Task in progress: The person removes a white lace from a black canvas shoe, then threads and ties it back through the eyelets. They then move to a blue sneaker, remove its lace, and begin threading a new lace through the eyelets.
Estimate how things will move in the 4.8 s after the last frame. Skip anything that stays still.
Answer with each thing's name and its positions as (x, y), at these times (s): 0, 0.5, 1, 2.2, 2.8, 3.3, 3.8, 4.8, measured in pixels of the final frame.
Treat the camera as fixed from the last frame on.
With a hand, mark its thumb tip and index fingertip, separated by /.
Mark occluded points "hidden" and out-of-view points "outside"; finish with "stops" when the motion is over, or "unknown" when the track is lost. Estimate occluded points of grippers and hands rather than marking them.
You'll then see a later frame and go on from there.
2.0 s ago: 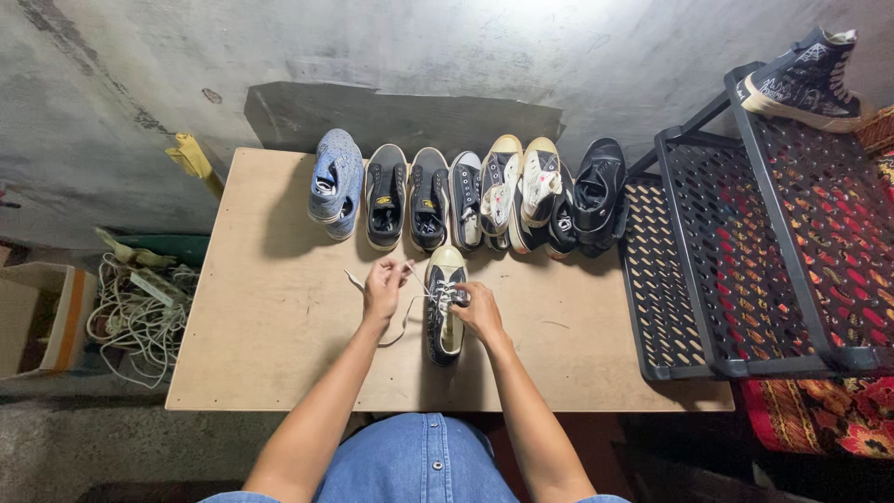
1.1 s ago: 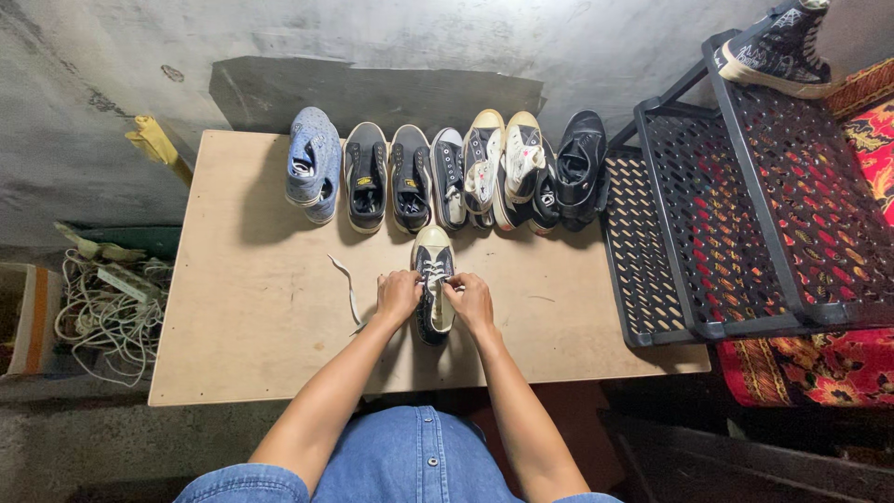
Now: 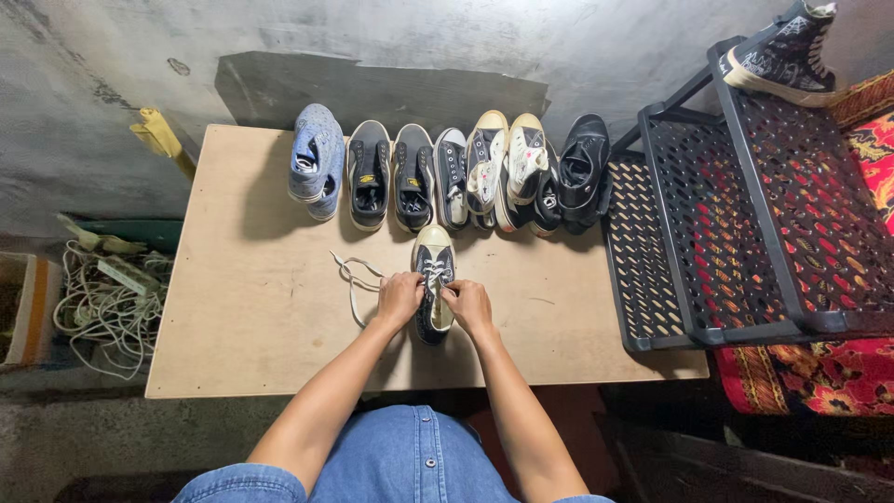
white shoelace: (423, 277) (420, 279) (421, 274) (387, 254) (417, 262) (416, 257) (420, 281) (438, 275)
left hand: (421, 287)/(421, 280) (402, 282)/(400, 280) (417, 284)/(413, 283) (384, 278)/(382, 287) (381, 207)/(386, 205) (362, 161)/(369, 158) (429, 240)/(427, 236) (443, 291)/(442, 286)
right hand: (443, 290)/(446, 286) (444, 291)/(449, 287) (440, 289)/(444, 284) (404, 241)/(398, 238) (426, 262)/(421, 257) (429, 264)/(425, 261) (442, 293)/(446, 283) (455, 285)/(448, 287)

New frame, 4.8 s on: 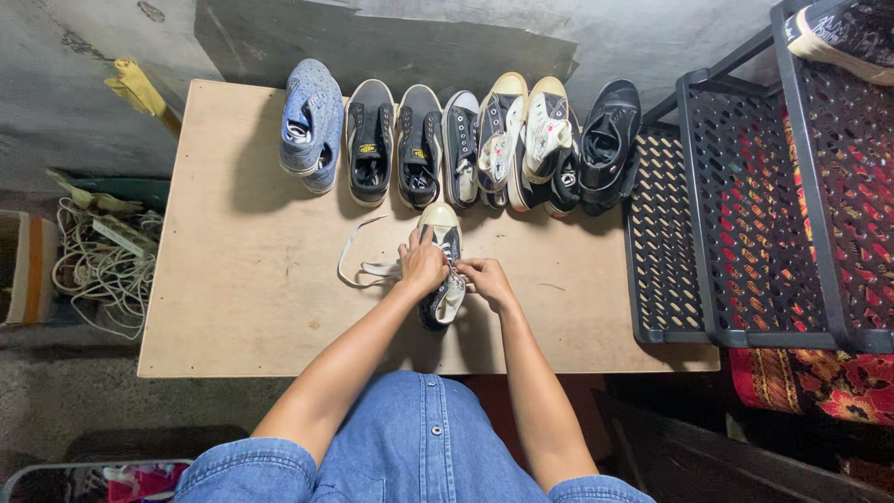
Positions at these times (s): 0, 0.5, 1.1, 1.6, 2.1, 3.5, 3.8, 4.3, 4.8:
left hand: (445, 272)/(445, 266) (434, 272)/(429, 240) (427, 266)/(420, 237) (423, 260)/(417, 235) (421, 260)/(422, 251) (439, 268)/(424, 268) (420, 269)/(421, 271) stops
right hand: (459, 266)/(452, 266) (509, 226)/(506, 225) (459, 257)/(461, 239) (495, 235)/(496, 231) (448, 267)/(449, 251) (484, 228)/(487, 223) (449, 245)/(448, 240) (430, 270)/(432, 264) (425, 271)/(429, 266)

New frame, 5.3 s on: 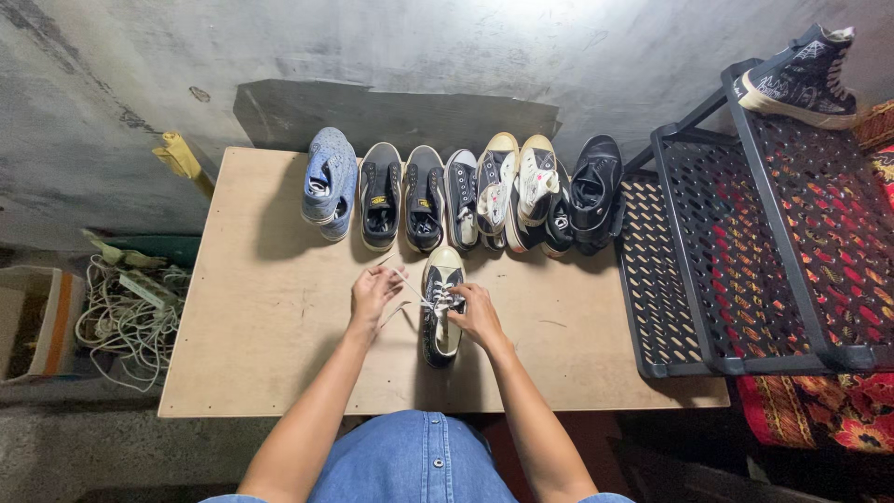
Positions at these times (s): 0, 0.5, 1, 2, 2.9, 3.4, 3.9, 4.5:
white shoelace: (426, 299) (429, 302) (438, 295) (435, 293) (399, 317) (404, 304) (421, 299) (420, 309)
left hand: (386, 270)/(388, 269) (405, 296)/(404, 293) (422, 294)/(421, 291) (425, 309)/(421, 305) (384, 325)/(383, 327) (388, 280)/(406, 290) (359, 235)/(365, 231) (352, 208)/(358, 203)
right hand: (450, 315)/(452, 291) (455, 312)/(459, 291) (455, 311)/(462, 307) (450, 312)/(454, 305) (424, 304)/(416, 293) (408, 287)/(405, 283) (438, 298)/(435, 296) (434, 295)/(433, 282)

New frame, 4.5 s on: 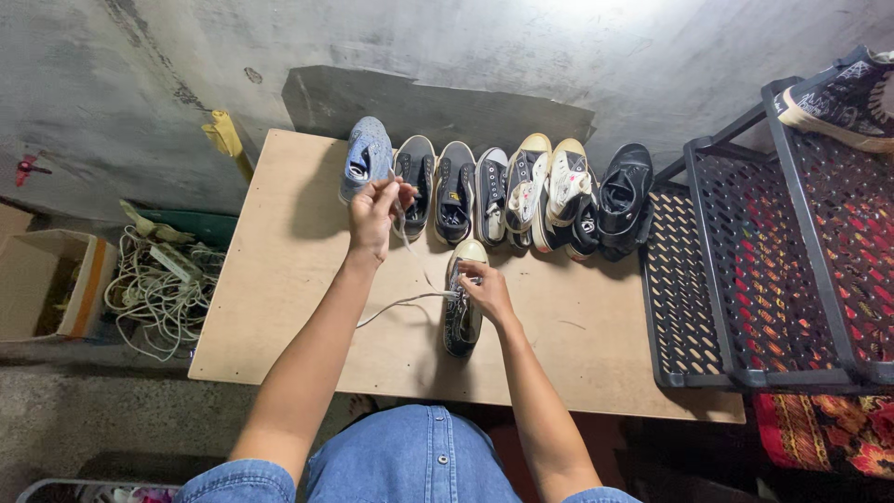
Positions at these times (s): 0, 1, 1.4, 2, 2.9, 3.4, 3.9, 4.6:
white shoelace: (448, 289) (471, 284) stops
left hand: (394, 185)/(400, 181) (469, 292)/(463, 289) (468, 294)/(463, 289) (469, 297)/(468, 293) (452, 294)/(441, 269) (451, 290)/(441, 274) (450, 293)/(449, 286) (452, 278)/(448, 271)
right hand: (460, 279)/(460, 266) (489, 304)/(478, 301) (490, 303)/(478, 302) (478, 297)/(475, 297) (519, 280)/(525, 264) (522, 267)/(523, 267) (489, 295)/(490, 278) (532, 284)/(533, 278)

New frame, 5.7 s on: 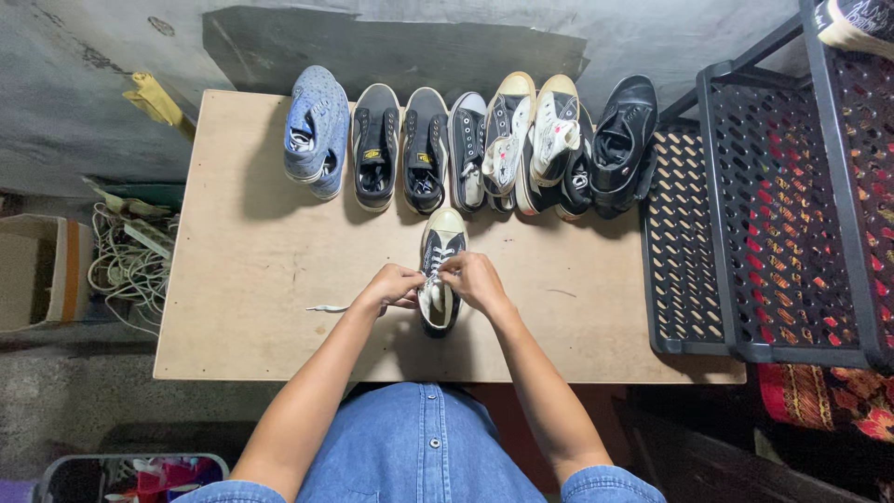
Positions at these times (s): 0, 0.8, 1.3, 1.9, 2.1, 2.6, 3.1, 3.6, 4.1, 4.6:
white shoelace: (439, 264) (433, 262) (410, 276) (427, 270) (421, 271) (423, 270) (427, 267) (396, 280) (394, 268) (404, 261)
left hand: (423, 277)/(426, 284) (420, 282)/(422, 284) (338, 230)/(339, 228) (420, 284)/(419, 280) (398, 267)/(398, 265) (408, 278)/(412, 264) (406, 286)/(404, 281) (397, 296)/(399, 291) (398, 291)/(402, 291) (375, 215)/(387, 214)
right hand: (441, 275)/(441, 268) (428, 289)/(429, 282) (438, 294)/(444, 258) (438, 293)/(448, 259) (439, 291)/(451, 257) (440, 291)/(453, 259) (442, 291)/(452, 260) (417, 276)/(424, 264) (406, 254)/(405, 253) (418, 267)/(415, 263)

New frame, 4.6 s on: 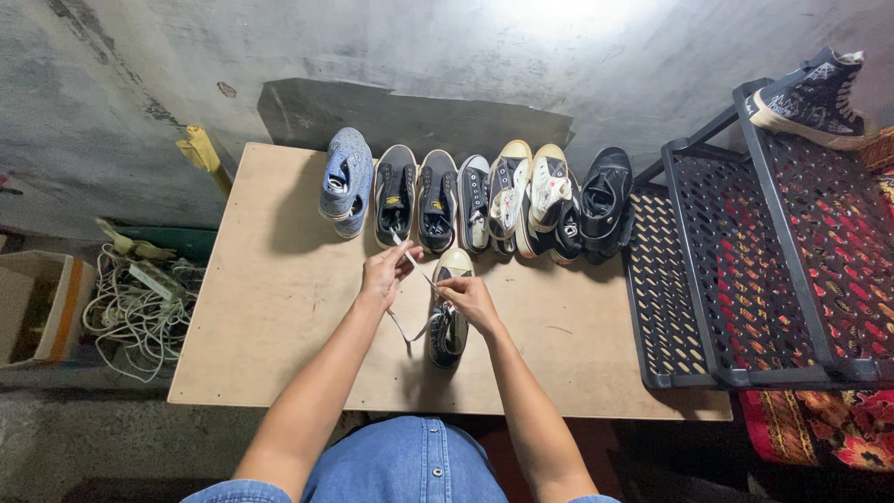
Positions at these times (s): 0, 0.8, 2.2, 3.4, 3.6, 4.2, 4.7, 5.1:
white shoelace: (427, 285) (432, 295) (451, 295) (458, 287) stops
left hand: (404, 243)/(413, 244) (427, 291)/(429, 286) (451, 282)/(455, 273) (459, 307)/(456, 306) (454, 308)/(455, 288) (449, 315)/(440, 276) (450, 311)/(442, 289) (442, 306)/(441, 302)
right hand: (440, 291)/(436, 288) (442, 278)/(438, 275) (469, 312)/(464, 305) (467, 309)/(462, 310) (495, 290)/(494, 288) (475, 309)/(475, 288) (502, 291)/(504, 287) (467, 310)/(464, 303)

